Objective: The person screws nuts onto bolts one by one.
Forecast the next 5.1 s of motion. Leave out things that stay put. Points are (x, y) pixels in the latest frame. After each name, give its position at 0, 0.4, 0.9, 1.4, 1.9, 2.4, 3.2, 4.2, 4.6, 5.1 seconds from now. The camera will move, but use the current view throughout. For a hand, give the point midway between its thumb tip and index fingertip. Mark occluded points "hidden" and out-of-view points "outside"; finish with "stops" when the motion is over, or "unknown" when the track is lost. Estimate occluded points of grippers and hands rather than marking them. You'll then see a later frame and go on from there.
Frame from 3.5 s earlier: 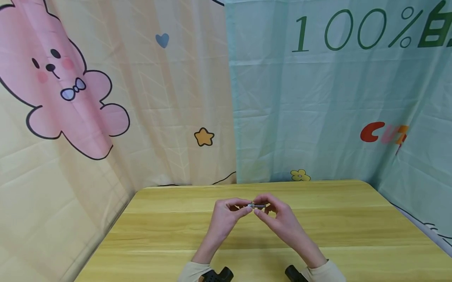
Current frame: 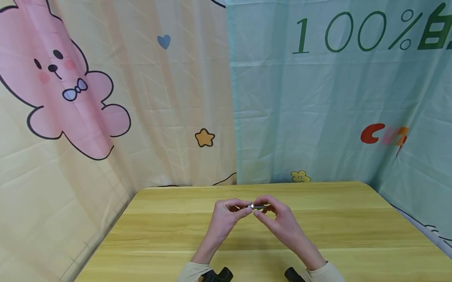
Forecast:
metal bolt: (256, 207) (256, 207) (255, 208) (254, 206) (253, 205) (256, 206) (256, 208) (249, 209) (246, 209) (245, 212)
small silver hex nut: (252, 207) (253, 207) (252, 207) (251, 206) (249, 205) (252, 207) (253, 208) (245, 209) (242, 208) (240, 211)
left hand: (251, 208) (252, 209) (252, 209) (249, 207) (248, 206) (251, 208) (251, 208) (244, 209) (241, 210) (240, 214)

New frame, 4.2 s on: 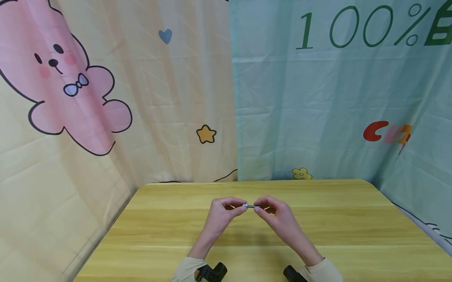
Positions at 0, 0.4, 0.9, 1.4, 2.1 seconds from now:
metal bolt: (251, 206) (248, 206) (246, 209) (247, 213) (248, 217)
small silver hex nut: (246, 206) (243, 205) (241, 208) (243, 213) (244, 216)
left hand: (246, 206) (243, 207) (241, 211) (242, 216) (243, 219)
right hand: (252, 208) (249, 208) (249, 212) (250, 216) (251, 220)

